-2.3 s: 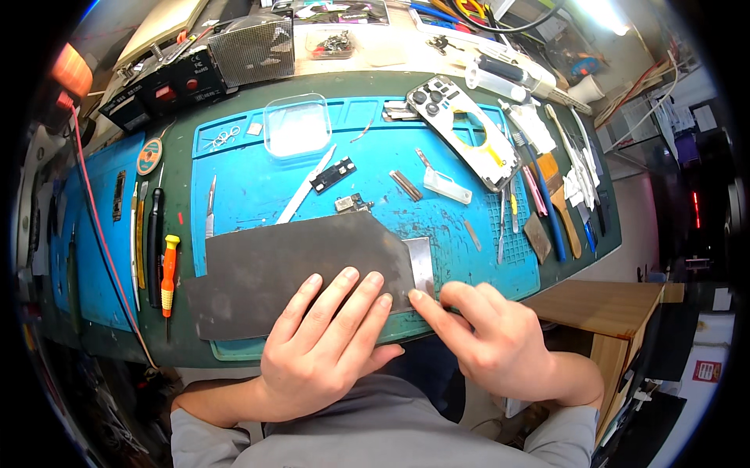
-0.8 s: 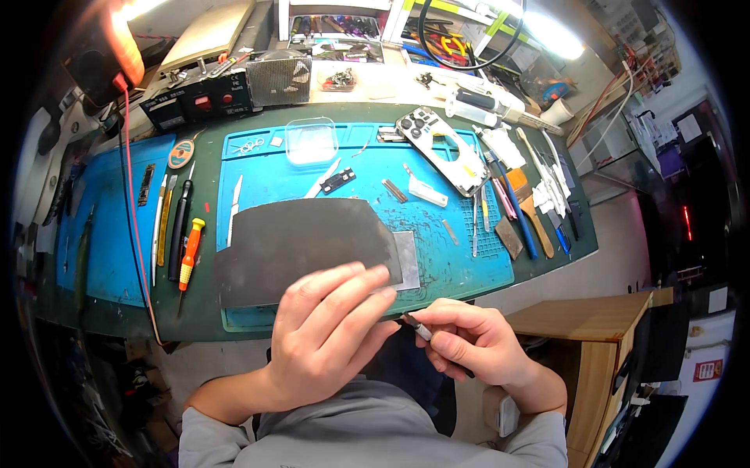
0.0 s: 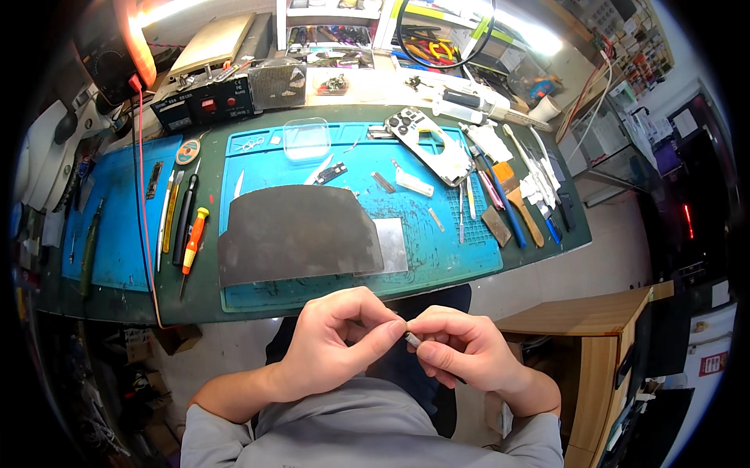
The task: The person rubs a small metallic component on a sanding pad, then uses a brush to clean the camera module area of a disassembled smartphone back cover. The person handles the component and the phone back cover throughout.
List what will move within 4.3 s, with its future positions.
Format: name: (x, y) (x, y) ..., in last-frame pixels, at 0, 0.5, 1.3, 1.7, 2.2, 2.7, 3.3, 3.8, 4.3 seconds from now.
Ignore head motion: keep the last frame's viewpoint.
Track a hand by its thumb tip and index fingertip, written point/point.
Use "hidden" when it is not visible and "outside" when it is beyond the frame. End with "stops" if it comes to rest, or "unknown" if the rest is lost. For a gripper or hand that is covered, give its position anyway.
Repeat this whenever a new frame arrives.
black-handled blade tool: (422, 347) (432, 354) (414, 332) (411, 329) (415, 336) (417, 332) (420, 335) (415, 336) (417, 345)
left hand: (392, 327)/(394, 327) (402, 333)/(416, 319) (402, 333)/(412, 319) (402, 334)/(415, 317) (405, 341)/(419, 322) (408, 338)/(421, 319) (406, 335)/(418, 317) (402, 329)/(414, 315) (398, 325)/(412, 317)
right hand: (422, 350)/(397, 327) (434, 347)/(407, 326) (421, 339)/(400, 327) (418, 339)/(399, 327) (415, 339)/(406, 328) (412, 338)/(412, 324) (407, 345)/(418, 330) (402, 350)/(414, 329) (409, 362)/(411, 329)

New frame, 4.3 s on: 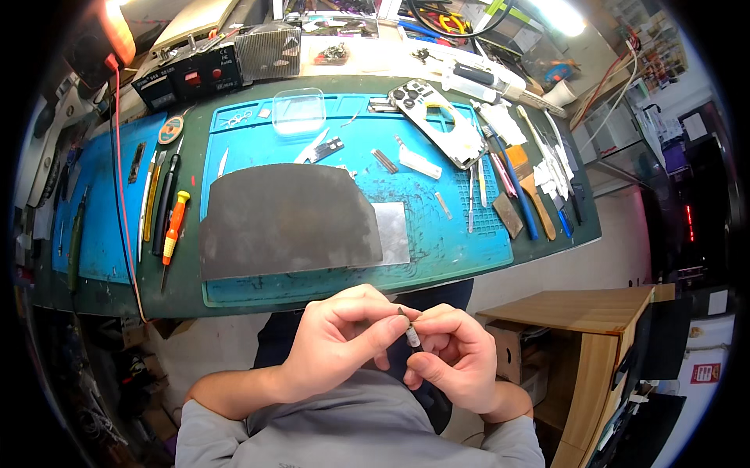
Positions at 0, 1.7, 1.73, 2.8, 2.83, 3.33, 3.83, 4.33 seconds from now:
black-handled blade tool: (417, 346) (436, 270) (436, 270) (431, 268) (432, 268) (437, 273) stops
left hand: (396, 325)/(413, 315) (381, 311)/(360, 262) stops
right hand: (407, 364)/(410, 329) (428, 284)/(397, 249) stops

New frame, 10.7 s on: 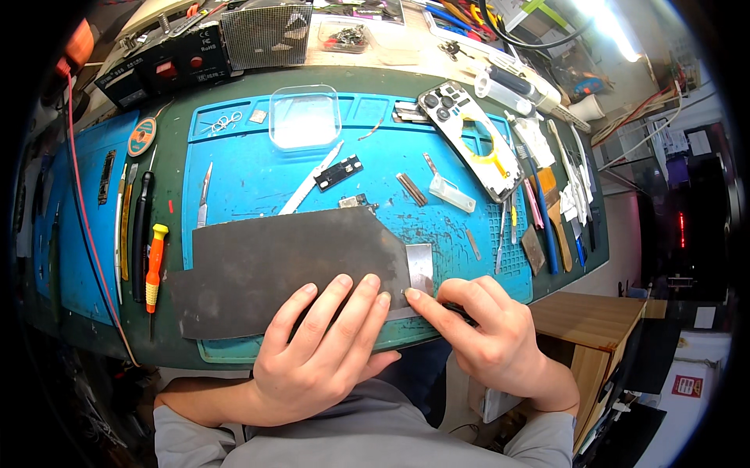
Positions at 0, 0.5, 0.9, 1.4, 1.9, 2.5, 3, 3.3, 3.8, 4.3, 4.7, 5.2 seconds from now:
dark gray sandpaper sheet: hidden (288, 266) (288, 266) (288, 265) (288, 265) (296, 264) (268, 273) (268, 273) (288, 262) (287, 265) stops
black-handled blade tool: (459, 312) (456, 310) (455, 311) (458, 307) (456, 310) (466, 304) (470, 379) (484, 360) (518, 327) (488, 269) (480, 267) (479, 260)
right hand: (447, 321)/(417, 291) (447, 328)/(418, 293) (447, 327)/(417, 291) (447, 320)/(418, 287) (449, 324)/(418, 290) (448, 315)/(434, 287) (435, 370)/(440, 359) (465, 366)/(472, 351) (459, 323)/(455, 296) (418, 282)/(421, 273) (413, 280)/(421, 272) (412, 278)/(422, 270)

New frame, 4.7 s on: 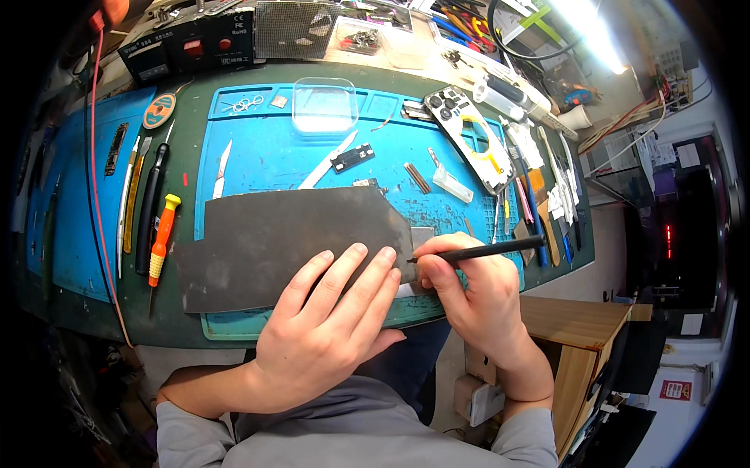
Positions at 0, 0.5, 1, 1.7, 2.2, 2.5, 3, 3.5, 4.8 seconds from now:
dark gray sandpaper sheet: (296, 245) (296, 245) (298, 244) (298, 245) (299, 246) (300, 245) (289, 232) (43, 244) (49, 291)
black-handled blade tool: (479, 250) (478, 245) (481, 248) (479, 248) (477, 247) (474, 250) (525, 296) (517, 334) (409, 215)
square silver metal plate: (422, 238) (422, 238) (422, 238) (422, 238) (422, 238) (422, 238) (422, 238) (422, 238) (376, 248)
right hand: (417, 262)/(425, 255) (417, 260)/(425, 254) (420, 263)/(424, 255) (422, 266)/(428, 261) (420, 265)/(427, 257) (420, 264)/(425, 257) (481, 279)/(477, 269) (503, 320)/(498, 281) (383, 264)/(388, 217)

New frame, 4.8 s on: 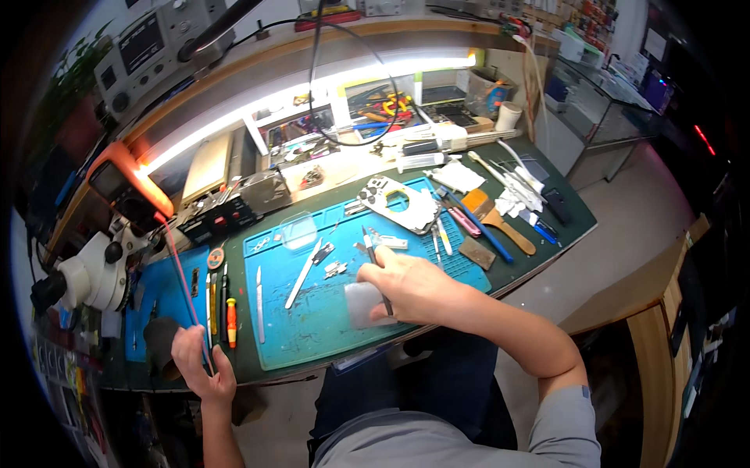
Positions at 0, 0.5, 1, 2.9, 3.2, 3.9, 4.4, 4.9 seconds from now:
dark gray sandpaper sheet: (164, 343) (183, 321) stops
black-handled blade tool: (377, 275) (522, 215) (480, 239) (440, 340) stops
square silver metal plate: (366, 304) (497, 208) (505, 212) stops
smartphone back housing with yellow tape: (398, 204) (400, 205) (365, 227) (359, 324) stops
left hand: (213, 348)/(203, 331) (362, 203)/(398, 174) (319, 256)/(352, 193) (339, 357)/(320, 301) stops
right hand: (372, 313)/(364, 281) (506, 204)/(516, 186) (450, 241)/(451, 222) (429, 352)/(413, 342) stops

